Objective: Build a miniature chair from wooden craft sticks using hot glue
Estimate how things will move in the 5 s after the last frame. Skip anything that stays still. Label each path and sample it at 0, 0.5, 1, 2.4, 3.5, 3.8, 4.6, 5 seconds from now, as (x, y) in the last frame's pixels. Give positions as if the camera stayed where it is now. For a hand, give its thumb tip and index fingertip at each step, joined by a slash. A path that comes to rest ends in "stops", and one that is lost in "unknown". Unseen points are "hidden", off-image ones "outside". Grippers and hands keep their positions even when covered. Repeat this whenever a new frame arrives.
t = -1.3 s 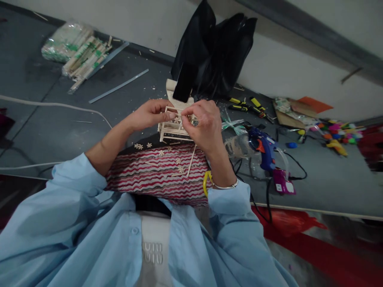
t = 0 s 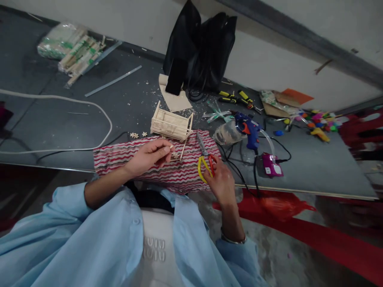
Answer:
scissors with yellow and red handles: (206, 159) (206, 177) (187, 172) (184, 171) (183, 166) stops
left hand: (174, 147)/(172, 152) (180, 152)/(179, 156) (177, 156)/(176, 161) (169, 156)/(167, 164) (172, 156)/(160, 160) (169, 155)/(165, 161) (170, 152)/(166, 154) (169, 155)/(166, 158)
right hand: (207, 169)/(209, 157) (196, 178)/(201, 160) (178, 178)/(183, 160) (184, 173)/(178, 162) (184, 169)/(176, 156) (183, 169)/(175, 158) (178, 167)/(176, 154) (181, 170)/(175, 157)

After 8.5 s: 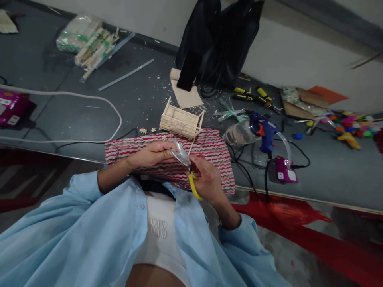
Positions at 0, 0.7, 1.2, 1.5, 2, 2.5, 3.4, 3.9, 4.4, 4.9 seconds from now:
short wooden stick piece: hidden (178, 153) (180, 156) (184, 151) (184, 126) (185, 113) (187, 103) (189, 102) (189, 102) (185, 99)
scissors with yellow and red handles: (191, 169) (211, 159) stops
left hand: (180, 154)/(175, 159) (176, 154)/(178, 157) (180, 157)/(175, 156) (188, 156)/(180, 152) (171, 119)/(178, 115) (178, 108)/(177, 113) (182, 102)/(182, 105) (181, 101)/(180, 105) (181, 101)/(179, 104) (181, 101)/(181, 100)
right hand: (189, 170)/(184, 158) (205, 162)/(209, 153) (211, 163)/(212, 153) (186, 154)/(182, 154) (186, 126)/(183, 125) (190, 116)/(186, 117) (191, 106)/(189, 106) (195, 104)/(192, 103) (193, 104)/(192, 99) (190, 103)/(187, 103)

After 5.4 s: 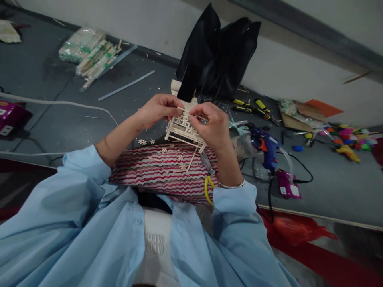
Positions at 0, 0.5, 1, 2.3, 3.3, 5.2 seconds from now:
miniature wooden stick chair: (186, 132) (187, 131) (190, 131) (190, 119) (193, 116) (193, 116)
short wooden stick piece: (184, 111) (186, 111) (185, 110) (247, 141) (213, 137) (204, 134)
blue hot glue gun: (268, 145) (268, 145) (268, 145) (268, 145) (268, 145) (242, 151)
left hand: (183, 113)/(182, 111) (181, 114)/(181, 112) (183, 114)/(182, 112) (182, 103)/(180, 107) (223, 139)/(210, 147) (205, 138)/(205, 135)
right hand: (190, 116)/(188, 115) (186, 117)/(184, 119) (184, 117)/(188, 122) (247, 143)/(243, 143) (292, 155)/(291, 162) (232, 158)/(227, 161)

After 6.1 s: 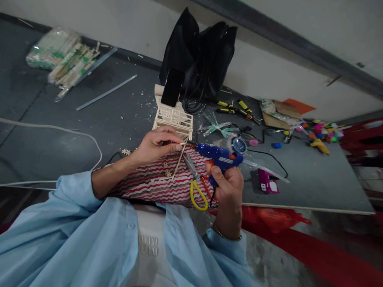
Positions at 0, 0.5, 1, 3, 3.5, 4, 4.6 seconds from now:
blue hot glue gun: (220, 157) (222, 155) (220, 154) hidden (231, 158) (257, 148) (245, 144)
left hand: (184, 148)/(184, 144) (186, 145)/(184, 143) (181, 139)/(185, 141) (184, 147)/(185, 144) (184, 147)/(184, 145) (185, 153)/(187, 151) (188, 149)/(189, 149)

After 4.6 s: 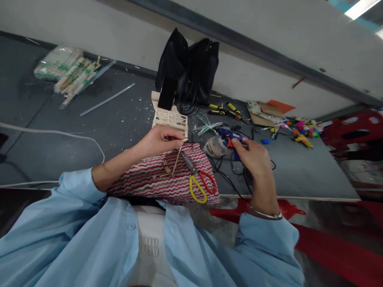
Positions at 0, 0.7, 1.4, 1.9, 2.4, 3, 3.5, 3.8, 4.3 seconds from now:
miniature wooden stick chair: (171, 123) (171, 123) (171, 123) (170, 126) (169, 127) (168, 135) (167, 137) stops
short wooden stick piece: (184, 140) (185, 144) (181, 139) (188, 132) (178, 118) (172, 122) (169, 124) stops
left hand: (185, 143)/(186, 144) (183, 144)/(191, 122) (182, 145)/(187, 126) (160, 109)/(161, 106) (165, 111)/(164, 116) (168, 119)/(164, 126) (167, 125)/(166, 127) (167, 126)/(165, 127) (167, 122)/(163, 126)
right hand: (233, 139)/(236, 144) (190, 148)/(184, 138) (184, 145)/(179, 140) (190, 133)/(188, 132) (181, 117)/(179, 117) (176, 124)/(173, 124) (175, 127)/(172, 128) stops

